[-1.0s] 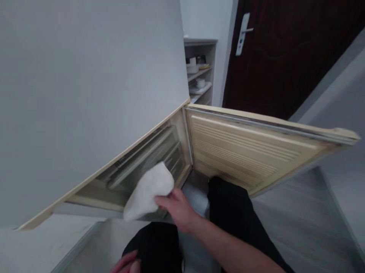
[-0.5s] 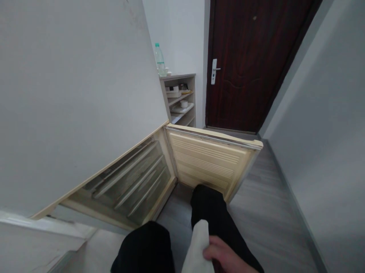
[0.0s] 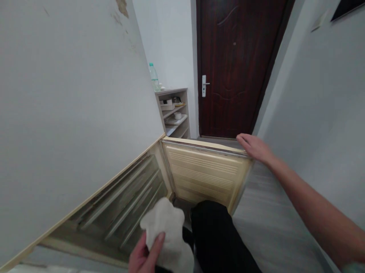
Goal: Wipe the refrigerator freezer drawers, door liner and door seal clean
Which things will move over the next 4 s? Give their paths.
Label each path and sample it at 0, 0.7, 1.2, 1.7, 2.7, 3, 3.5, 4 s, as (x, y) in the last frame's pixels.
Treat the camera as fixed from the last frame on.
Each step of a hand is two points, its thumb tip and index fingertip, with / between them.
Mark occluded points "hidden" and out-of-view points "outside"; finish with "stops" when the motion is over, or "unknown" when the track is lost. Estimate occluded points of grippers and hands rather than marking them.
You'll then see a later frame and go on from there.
white cleaning cloth: (182, 202) (167, 153) (212, 154) (213, 149) (161, 148) (191, 152) (177, 152) (196, 166)
right hand: (237, 140)/(237, 142) (228, 144)/(233, 153) (231, 142)/(234, 151) (233, 139)/(234, 151) (227, 148)/(235, 158) stops

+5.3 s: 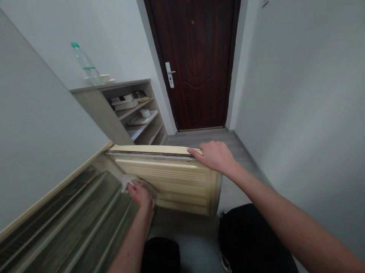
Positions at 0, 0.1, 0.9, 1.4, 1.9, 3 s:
white cleaning cloth: (133, 185) (132, 184) (151, 190) (199, 193) hidden (150, 195)
left hand: (133, 179)/(137, 181) (133, 179)/(137, 181) (158, 188)/(160, 192) (205, 194)/(207, 195) unknown

